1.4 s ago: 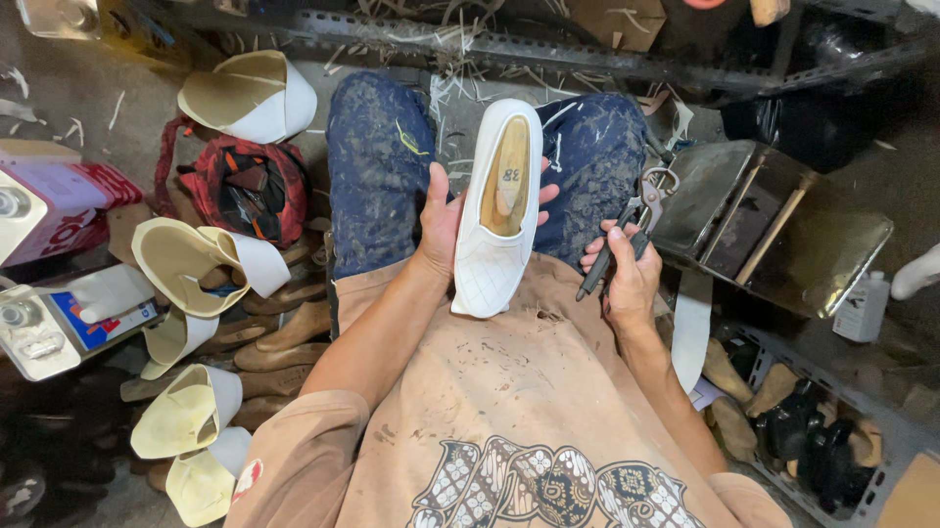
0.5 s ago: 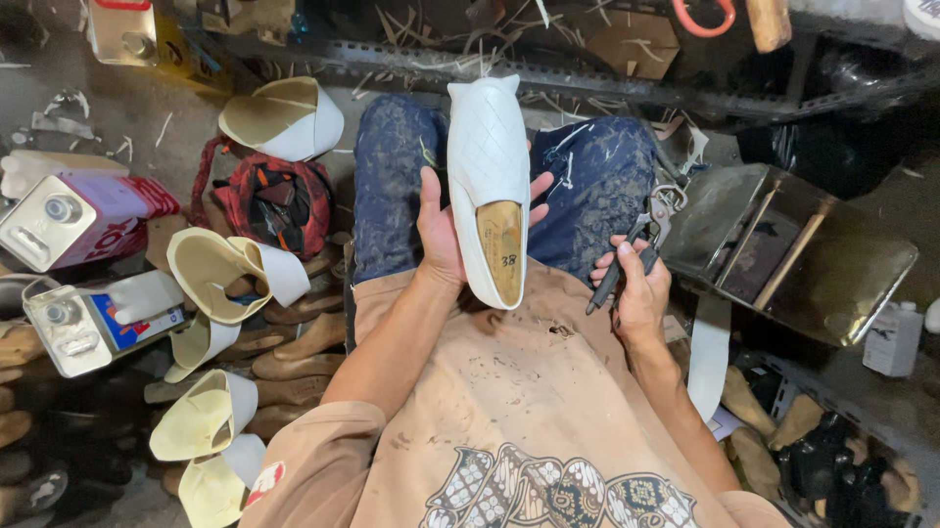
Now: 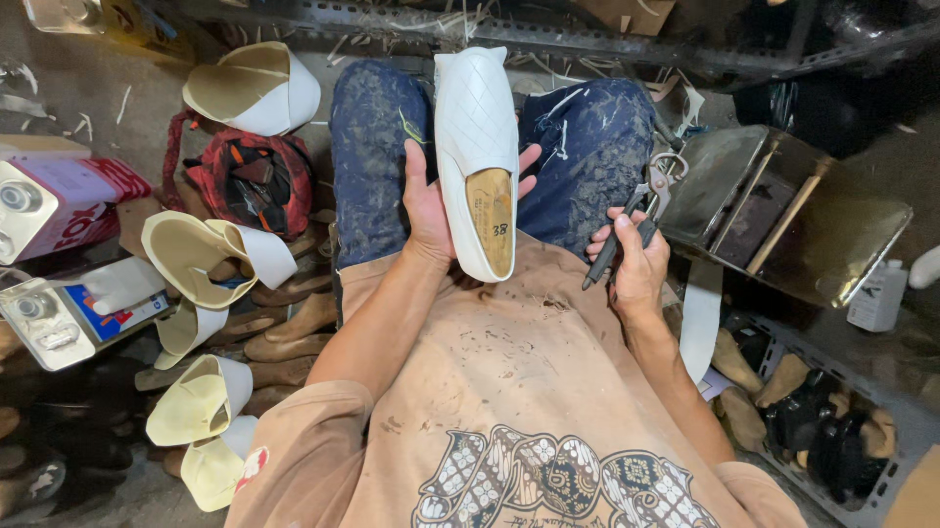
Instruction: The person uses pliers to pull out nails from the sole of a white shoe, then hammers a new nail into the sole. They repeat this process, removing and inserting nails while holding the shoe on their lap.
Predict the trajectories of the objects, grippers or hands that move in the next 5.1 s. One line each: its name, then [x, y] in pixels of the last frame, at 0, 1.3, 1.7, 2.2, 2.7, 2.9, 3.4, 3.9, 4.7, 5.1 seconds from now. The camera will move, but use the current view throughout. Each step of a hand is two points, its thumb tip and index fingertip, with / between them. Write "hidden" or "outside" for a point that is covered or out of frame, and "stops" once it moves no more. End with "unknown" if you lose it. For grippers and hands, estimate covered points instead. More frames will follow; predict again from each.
white leather shoe upper: [476, 144] [472, 145] [478, 148] [467, 165] [472, 160] [474, 161] [473, 155] [485, 169] [518, 143] [534, 149]
yellowish wooden shoe last marked 38: [489, 213] [476, 212] [484, 221] [555, 83] [463, 96] [470, 95] [465, 90] [488, 105] [515, 160] [527, 167]
black-handled pincer pliers: [634, 217] [538, 214] [581, 249] [556, 319] stops
left hand: [404, 151]/[493, 128] [403, 145]/[494, 125] [407, 145]/[505, 128] [359, 147]/[421, 68] [411, 134]/[497, 119] [409, 130]/[504, 120] [404, 127]/[502, 114] [411, 123]/[514, 113] [486, 251]/[503, 230] [520, 186]/[485, 143]
right hand: [624, 228]/[613, 222] [540, 243]/[526, 234] [586, 281]/[596, 292] [613, 267]/[609, 246] [543, 214]/[530, 173] [529, 207]/[513, 163] [594, 163]/[616, 120] [590, 161]/[611, 119] [596, 174]/[598, 140] [546, 162]/[583, 123]

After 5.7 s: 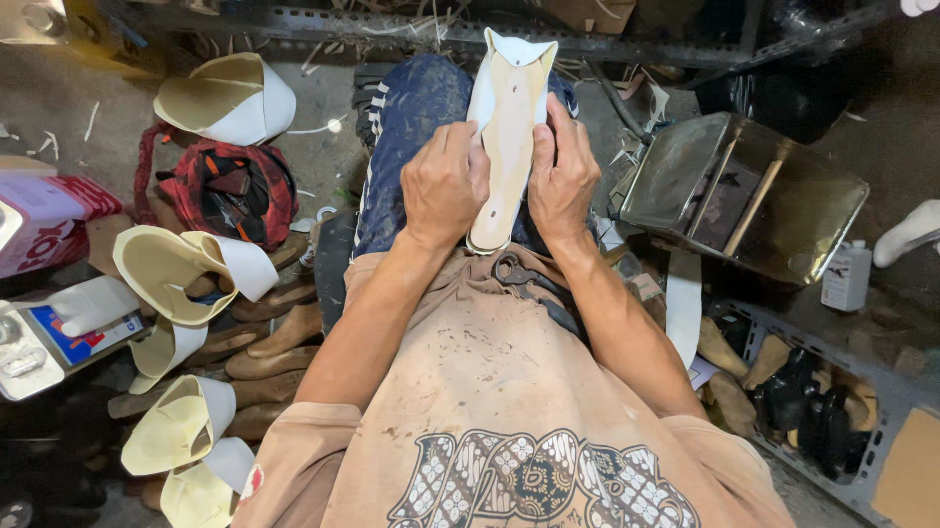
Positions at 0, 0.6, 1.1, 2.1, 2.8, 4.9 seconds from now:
white leather shoe upper: [510, 129] [509, 122] [498, 135] [484, 145] [456, 173] [502, 166]
yellowish wooden shoe last marked 38: [507, 147] [509, 143] [499, 159] [485, 166] [470, 197] [498, 182]
black-handled pincer pliers: [538, 290] [538, 290] [538, 290] [536, 273] [586, 165] hidden
left hand: [475, 151]/[476, 133] [480, 127]/[477, 136] [509, 110]/[472, 48] [495, 157]/[472, 82] [453, 157]/[428, 107] [503, 159]/[507, 100]
right hand: [547, 137]/[554, 108] [546, 131]/[547, 123] [548, 153]/[547, 138] [564, 292]/[576, 291] [529, 195]/[538, 190] unknown

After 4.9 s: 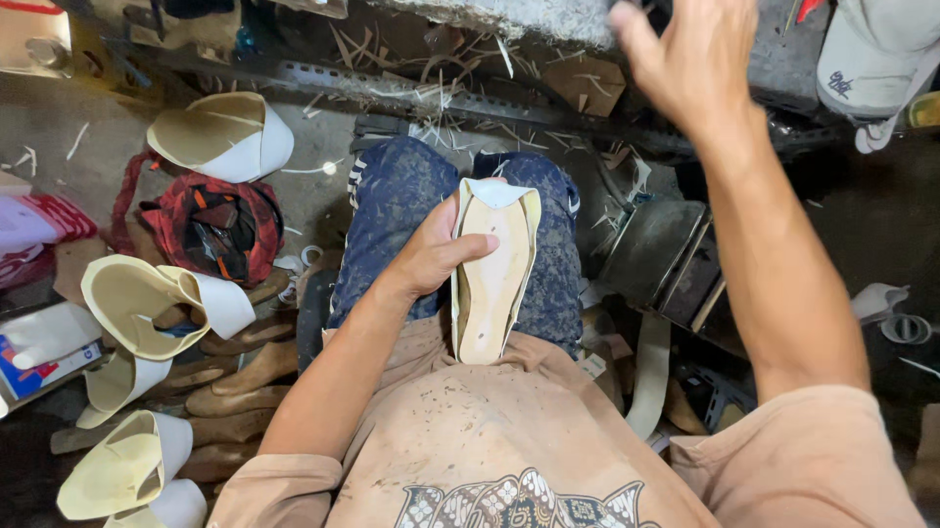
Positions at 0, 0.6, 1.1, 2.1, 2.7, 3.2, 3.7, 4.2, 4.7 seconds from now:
white leather shoe upper: [495, 257] [510, 247] [496, 207] [476, 220] [493, 222] [489, 226] [485, 218] [467, 227] [466, 221]
yellowish wooden shoe last marked 38: [491, 276] [508, 271] [499, 235] [550, 225] [555, 233] [551, 231] [554, 224] stops
left hand: [497, 251]/[505, 193] [521, 235]/[530, 213] [489, 203]/[493, 178] [359, 231]/[371, 225] [375, 230]/[367, 229] [365, 228]/[367, 229] [376, 215]/[369, 215] [380, 210]/[379, 213] [368, 198]/[367, 214]

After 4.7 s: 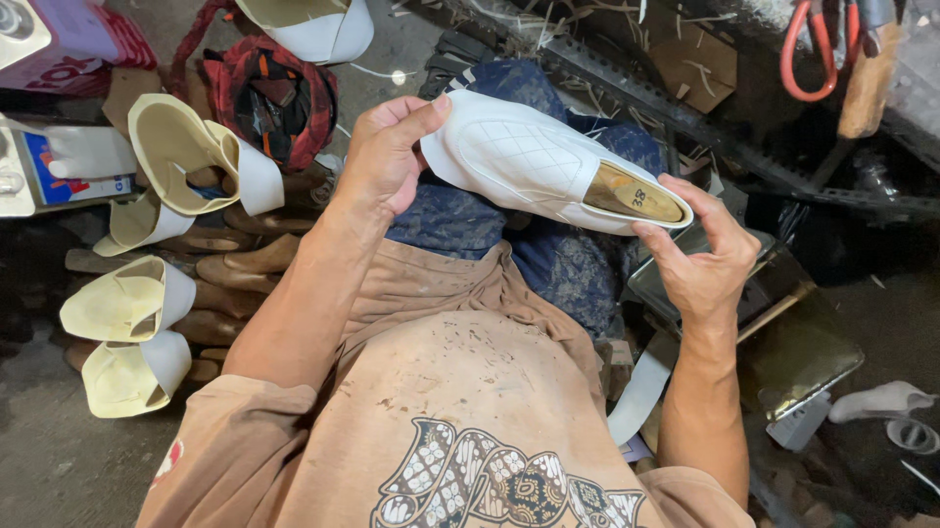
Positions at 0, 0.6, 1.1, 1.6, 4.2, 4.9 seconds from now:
white leather shoe upper: [546, 161] [820, 210] [681, 244] [585, 229] [597, 287] [794, 278]
yellowish wooden shoe last marked 38: [629, 195] [571, 181] outside hidden hidden hidden
left hand: [444, 108]/[437, 127] [529, 235]/[554, 133] outside unknown
right hand: [640, 225]/[668, 193] [875, 341]/[925, 295] [678, 336]/[713, 317] outside [594, 353]/[607, 352] [771, 379]/[781, 365]

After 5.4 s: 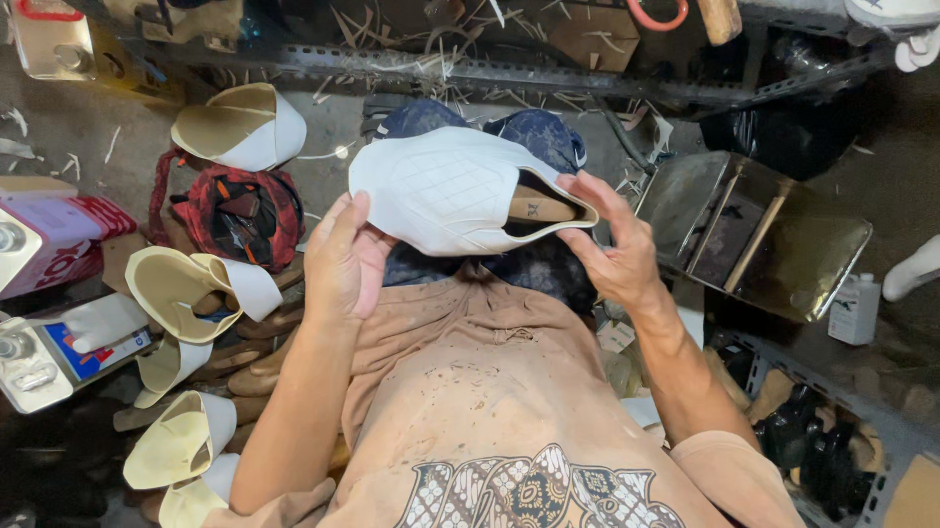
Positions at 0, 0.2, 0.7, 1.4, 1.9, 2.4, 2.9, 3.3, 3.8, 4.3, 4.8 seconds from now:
white leather shoe upper: [467, 191] [459, 185] [462, 182] [443, 179] [461, 173] stops
brown wooden shoe last: [538, 208] [525, 187] [529, 197] [531, 189] [532, 191] [522, 199] [529, 193] [530, 191] [532, 192] [523, 199] [533, 189]
left hand: [352, 197]/[377, 190] [361, 201]/[363, 199] [359, 196]/[361, 201] [361, 191]/[360, 202] [354, 192]/[347, 201] [344, 193]/[336, 202] [355, 188]/[355, 194] [357, 184]/[358, 185] [352, 186]/[357, 195] [345, 190]/[344, 196] [356, 185]/[357, 195]
right hand: [559, 232]/[577, 185] [548, 211]/[564, 155] [539, 224]/[549, 186] [545, 216]/[552, 174] [545, 218]/[555, 175] [579, 193]/[562, 181] [561, 226]/[575, 164] [551, 215]/[560, 181] [557, 225]/[567, 171] [616, 181]/[595, 170] [588, 188]/[574, 181]

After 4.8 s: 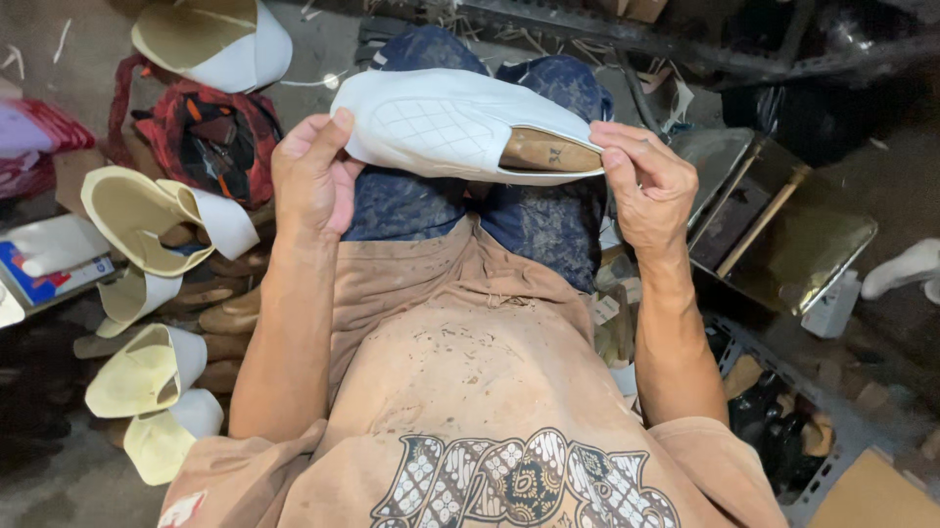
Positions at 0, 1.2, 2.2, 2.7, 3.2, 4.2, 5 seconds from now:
white leather shoe upper: [467, 126] [452, 144] [599, 213] [411, 114] [312, 144] [444, 155] [476, 217]
brown wooden shoe last: [546, 151] [546, 169] [585, 236] [427, 166] [331, 202] [452, 198] [396, 143]
black-handled pincer pliers: hidden outside outside outside outside [602, 235] [606, 332]
left hand: [346, 124]/[346, 136] [362, 137]/[361, 155] [612, 242]/[624, 185] [472, 215]/[445, 96] [322, 205]/[216, 66] [470, 200]/[479, 127] [484, 255]/[540, 218]
right hand: [610, 156]/[595, 147] [540, 226]/[560, 172] [589, 209]/[602, 141] [549, 248]/[576, 148] [508, 220]/[515, 103] [602, 283]/[570, 274] [606, 395]/[608, 423]

